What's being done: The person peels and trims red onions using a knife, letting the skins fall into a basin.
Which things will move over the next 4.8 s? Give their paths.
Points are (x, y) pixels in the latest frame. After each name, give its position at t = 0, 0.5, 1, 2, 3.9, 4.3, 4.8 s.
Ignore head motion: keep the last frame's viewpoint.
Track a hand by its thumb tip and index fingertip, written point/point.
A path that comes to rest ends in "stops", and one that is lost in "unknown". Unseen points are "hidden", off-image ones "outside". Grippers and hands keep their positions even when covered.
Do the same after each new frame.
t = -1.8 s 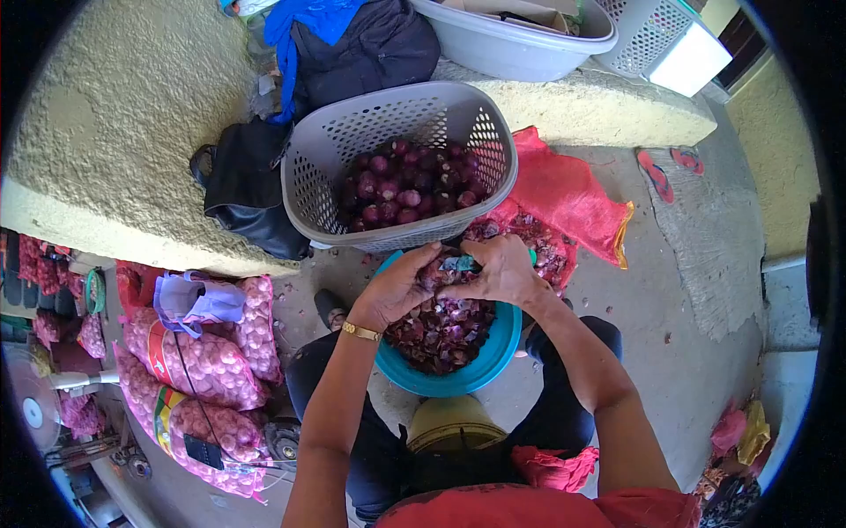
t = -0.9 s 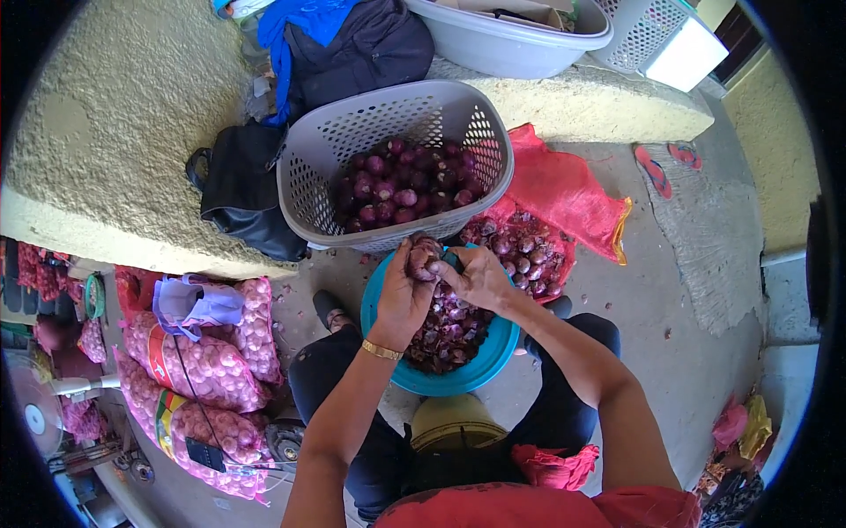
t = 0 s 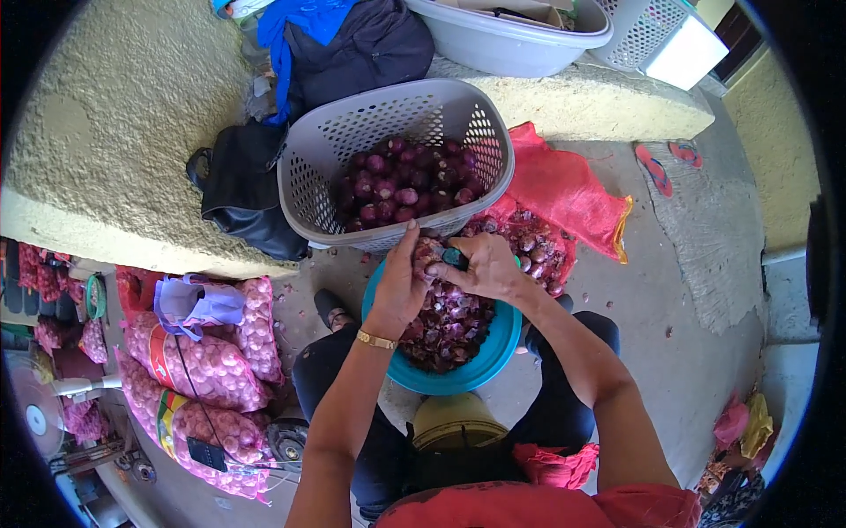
red onion: (427, 256) (424, 253) (425, 251) (424, 245) (425, 259) (418, 240) (429, 247)
green-handled knife: (452, 257) (452, 256) (454, 254) (448, 256) (463, 241) (472, 237) (463, 242)
left hand: (409, 225)/(426, 231) (398, 223)/(430, 229) (401, 221)/(429, 224) (395, 224)/(421, 226) (423, 246)/(432, 233) (397, 221)/(425, 220) (413, 223)/(436, 227)
right hand: (433, 273)/(444, 249) (433, 274)/(452, 257) (436, 270)/(454, 253) (426, 269)/(437, 250) (446, 251)/(457, 243) (452, 262)/(470, 240) (446, 269)/(469, 237)

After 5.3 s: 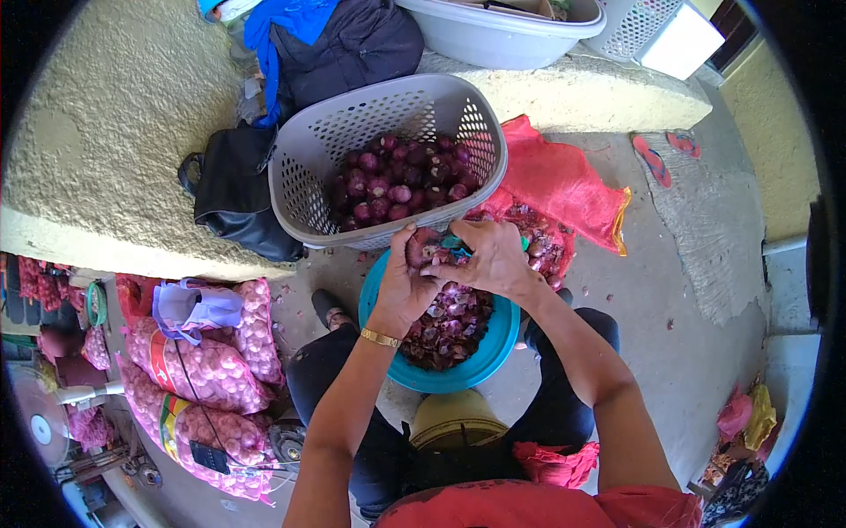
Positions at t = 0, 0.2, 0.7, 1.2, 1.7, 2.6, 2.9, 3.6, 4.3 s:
red onion: (423, 248) (422, 250) (426, 257) (420, 258) (421, 248) (408, 224) (414, 226) (411, 227) (409, 234)
green-handled knife: (453, 244) (452, 244) (452, 254) (443, 256) (451, 243) (438, 227) stops
left hand: (409, 224)/(429, 233) (409, 227)/(426, 233) (414, 236)/(431, 239) (401, 237)/(420, 240) (405, 233)/(425, 228) (418, 240)/(400, 202) (427, 248)/(407, 204) (430, 250)/(406, 207) (407, 238)/(403, 218)
right hand: (434, 273)/(464, 243) (431, 273)/(461, 244) (430, 281)/(462, 252) (426, 280)/(455, 256) (434, 261)/(447, 260) (448, 243)/(439, 230) (449, 239)/(438, 216) (442, 239)/(430, 214) (442, 238)/(424, 218)

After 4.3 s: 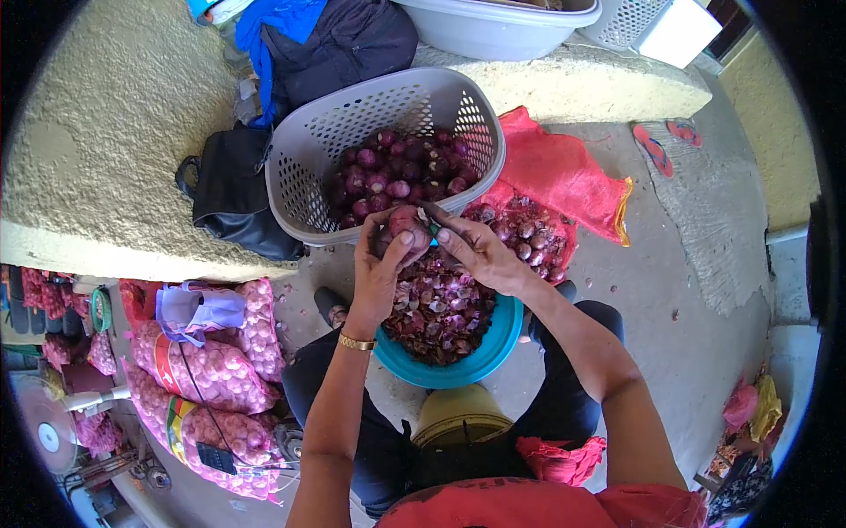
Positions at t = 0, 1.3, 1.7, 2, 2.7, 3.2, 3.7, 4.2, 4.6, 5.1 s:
red onion: (407, 230) (387, 226) (406, 229) (413, 233) (407, 245) (389, 229) (413, 243) (416, 233) (394, 219) (383, 215)
green-handled knife: (434, 227) (460, 276) (465, 232) (456, 237) (445, 242) (476, 220) (464, 224) (464, 224) (473, 212) (469, 228)
left hand: (405, 234)/(402, 214) (370, 234)/(373, 206) (417, 250)/(401, 203) (419, 243)/(410, 210) (405, 235)/(406, 222) (374, 225)/(378, 207) (395, 230)/(399, 215) (432, 252)/(408, 206) (395, 232)/(387, 205) (361, 223)/(380, 206)
right hand: (440, 232)/(423, 213) (453, 288)/(448, 271) (441, 253)/(445, 215) (429, 254)/(432, 221) (420, 253)/(418, 232) (443, 232)/(440, 223) (436, 235)/(436, 220) (436, 220)/(437, 219) (448, 220)/(448, 219) (433, 244)/(434, 220)

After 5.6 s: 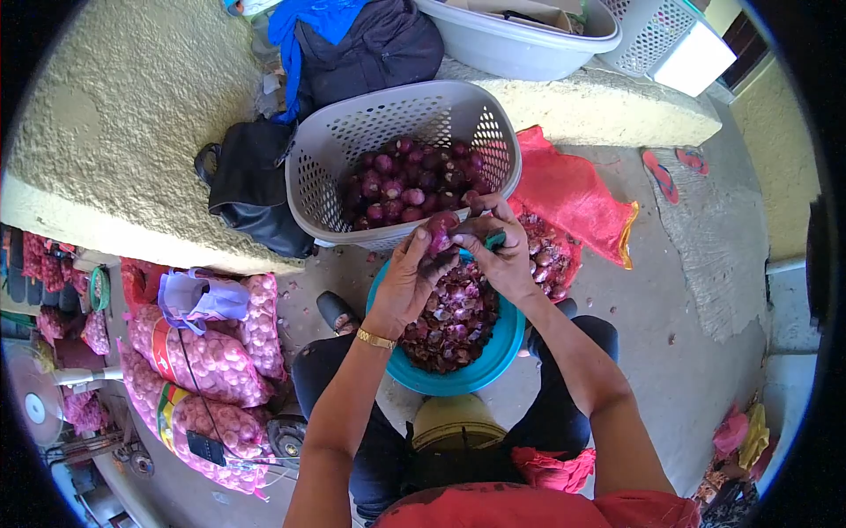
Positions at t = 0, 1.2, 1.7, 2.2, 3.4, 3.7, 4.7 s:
red onion: (440, 232) (440, 214) (435, 207) (446, 212) (427, 202) (405, 201) hidden
green-handled knife: (492, 242) (490, 225) (496, 220) (495, 223) (475, 243) (486, 238) (540, 263)
left hand: (421, 231)/(435, 217) (443, 220)/(433, 207) (414, 209)/(428, 201) (436, 211)/(443, 203) (416, 200)/(426, 197) (400, 196)/(419, 203) (511, 266)/(513, 266)
right hand: (455, 244)/(457, 229) (463, 214)/(461, 220) (460, 213)/(463, 211) (472, 213)/(474, 210) (453, 252)/(459, 239) (473, 243)/(475, 234) (531, 262)/(544, 267)

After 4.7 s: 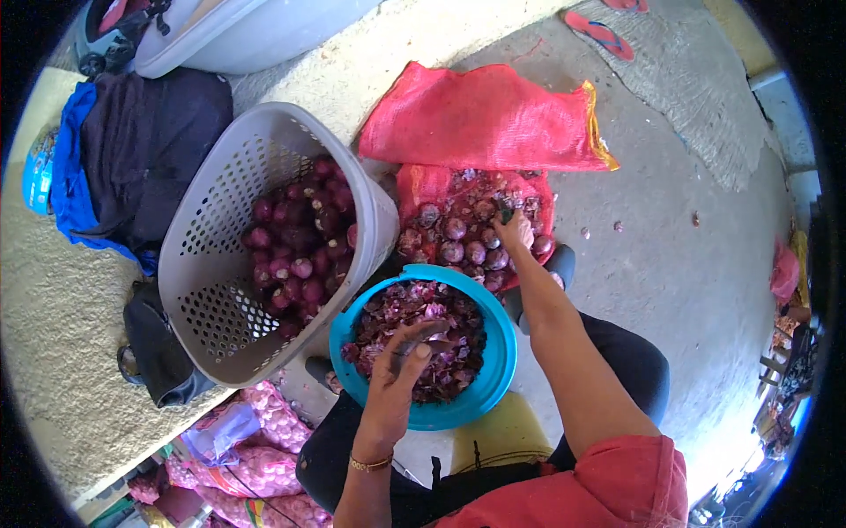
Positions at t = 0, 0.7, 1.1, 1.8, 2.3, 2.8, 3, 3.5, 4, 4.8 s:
green-handled knife: (506, 214) (483, 281) (394, 380) (340, 383) (316, 377) (313, 385) (308, 388) (313, 393) (327, 404) (365, 414)
red onion: (521, 232) (460, 281) (364, 382) (290, 388) (281, 387) (279, 395) (278, 405) (278, 408) (292, 406) (304, 431)
left hand: (425, 344)/(437, 323) (393, 357)/(387, 330) (379, 405)/(360, 353) (261, 391)/(287, 364) (274, 403)/(269, 362) (294, 411)/(257, 375) (295, 417)/(253, 383) (293, 418)/(251, 386) (292, 408)/(268, 380) (286, 440)/(281, 403)
right hand: (494, 219)/(514, 215) (446, 295)/(468, 272) (387, 400)/(370, 361) (319, 380)/(322, 370) (326, 402)/(312, 366) (322, 414)/(304, 369) (323, 415)/(302, 369) (326, 417)/(301, 373) (333, 417)/(345, 403) (345, 431)/(337, 402)

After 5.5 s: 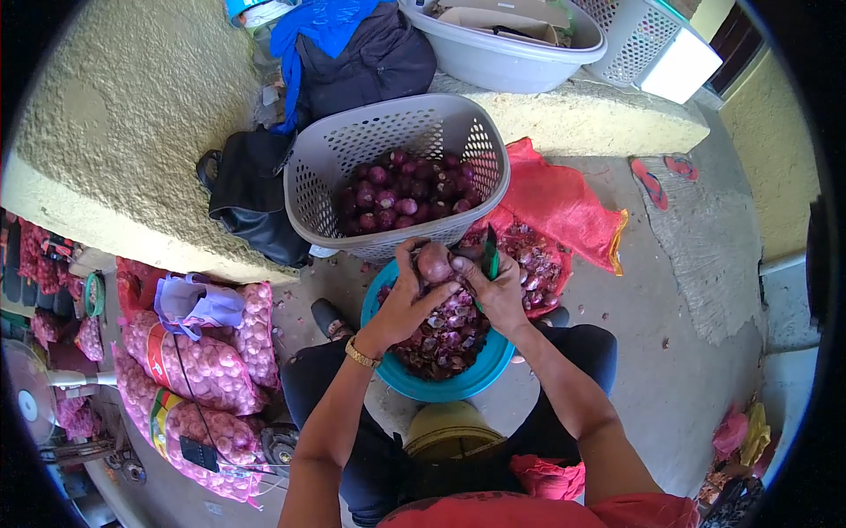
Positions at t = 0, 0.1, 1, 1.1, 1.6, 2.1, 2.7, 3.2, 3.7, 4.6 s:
green-handled knife: (490, 252) (492, 250) (446, 259) (442, 258) (447, 256) (476, 265) (474, 298) (472, 264) (473, 269) (464, 277)
red onion: (434, 263) (432, 258) (415, 253) (415, 253) (418, 252) (415, 266) (409, 249) (434, 264) (403, 251) (391, 249)
left hand: (450, 279)/(433, 243) (446, 277)/(428, 239) (408, 244)/(422, 245) (409, 245)/(422, 245) (427, 256)/(421, 239) (418, 268)/(421, 260) (426, 269)/(409, 228) (445, 285)/(436, 244) (417, 270)/(404, 234) (393, 248)/(392, 230)
right hand: (457, 263)/(454, 257) (457, 260)/(454, 254) (455, 262)/(455, 266) (449, 265)/(452, 270) (452, 262)/(460, 274) (477, 270)/(480, 269) (467, 307)/(473, 294) (451, 270)/(457, 261) (451, 284)/(466, 275) (465, 286)/(462, 269)

